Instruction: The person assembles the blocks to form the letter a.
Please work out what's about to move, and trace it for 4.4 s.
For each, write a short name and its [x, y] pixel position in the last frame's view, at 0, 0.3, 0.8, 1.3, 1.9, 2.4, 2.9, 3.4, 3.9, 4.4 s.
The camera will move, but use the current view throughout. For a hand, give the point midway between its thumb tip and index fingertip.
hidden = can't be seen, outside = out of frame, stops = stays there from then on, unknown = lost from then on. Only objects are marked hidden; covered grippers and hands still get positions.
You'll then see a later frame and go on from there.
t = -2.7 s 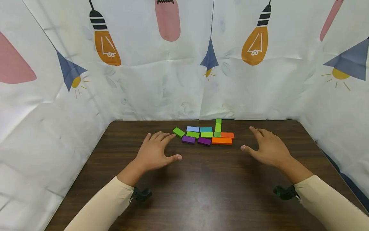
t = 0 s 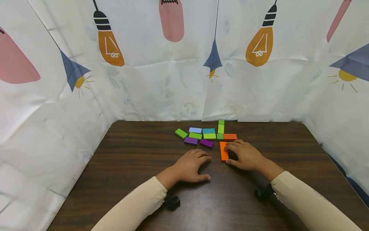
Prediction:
small green square block: [221, 123] [221, 123] [221, 123] [221, 123] [221, 123] [221, 123] [233, 126] [240, 129] [234, 140] [232, 152]
left hand: [206, 169] [211, 170] [215, 169] stops
right hand: [221, 157] [221, 157] [219, 155] [221, 148] [222, 126] [223, 126] [230, 128] [237, 132] [233, 144] [230, 157]

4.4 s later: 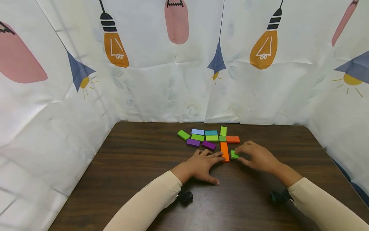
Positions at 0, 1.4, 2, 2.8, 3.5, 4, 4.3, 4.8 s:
small green square block: [235, 155] [227, 165] [226, 164] [226, 164] [225, 160] stops
left hand: [219, 172] [219, 171] [219, 171] [218, 170] [205, 153] [207, 146] stops
right hand: [233, 159] [225, 170] [224, 170] [221, 164] [220, 160] stops

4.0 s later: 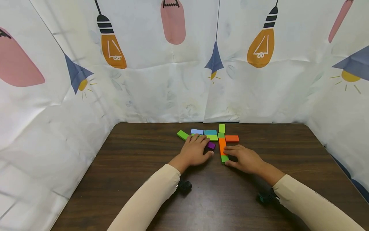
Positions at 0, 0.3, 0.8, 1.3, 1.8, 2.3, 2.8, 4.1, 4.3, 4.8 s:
dark purple rectangular block: [211, 146] [211, 146] [211, 146] [211, 146] [211, 146] [211, 147] [208, 146] [200, 138] stops
green rectangular block: [183, 135] [183, 135] [183, 135] [183, 135] [183, 135] [183, 135] [180, 134] [173, 132] stops
left hand: [206, 146] [207, 145] [205, 146] [208, 146] [208, 146] [203, 149] [199, 148] [191, 139] stops

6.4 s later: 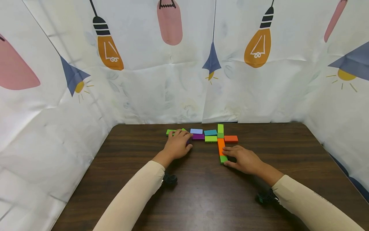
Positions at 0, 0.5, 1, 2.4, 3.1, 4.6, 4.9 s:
violet rectangular block: hidden [183, 142] [183, 143] [184, 145] [193, 150] [220, 173] [220, 173]
left hand: [187, 141] [177, 142] [175, 145] [179, 146] [188, 152] [215, 176] [214, 176]

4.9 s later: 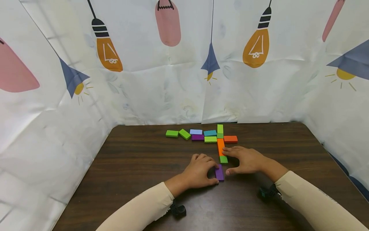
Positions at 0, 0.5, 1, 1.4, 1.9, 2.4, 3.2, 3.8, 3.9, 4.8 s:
left hand: [214, 177] [215, 177] [217, 175] [218, 174] [219, 175] [219, 175] [202, 164] [181, 148] [178, 146] [167, 139]

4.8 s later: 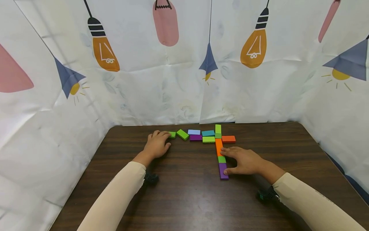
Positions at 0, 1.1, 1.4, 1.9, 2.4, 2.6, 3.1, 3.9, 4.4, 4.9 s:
green rectangular block: [171, 135] [175, 145] [182, 148] [191, 152] [197, 155] [199, 156] [204, 158] [209, 160] stops
left hand: [165, 139] [170, 147] [177, 150] [186, 154] [192, 158] [194, 159] [199, 161] [204, 163] stops

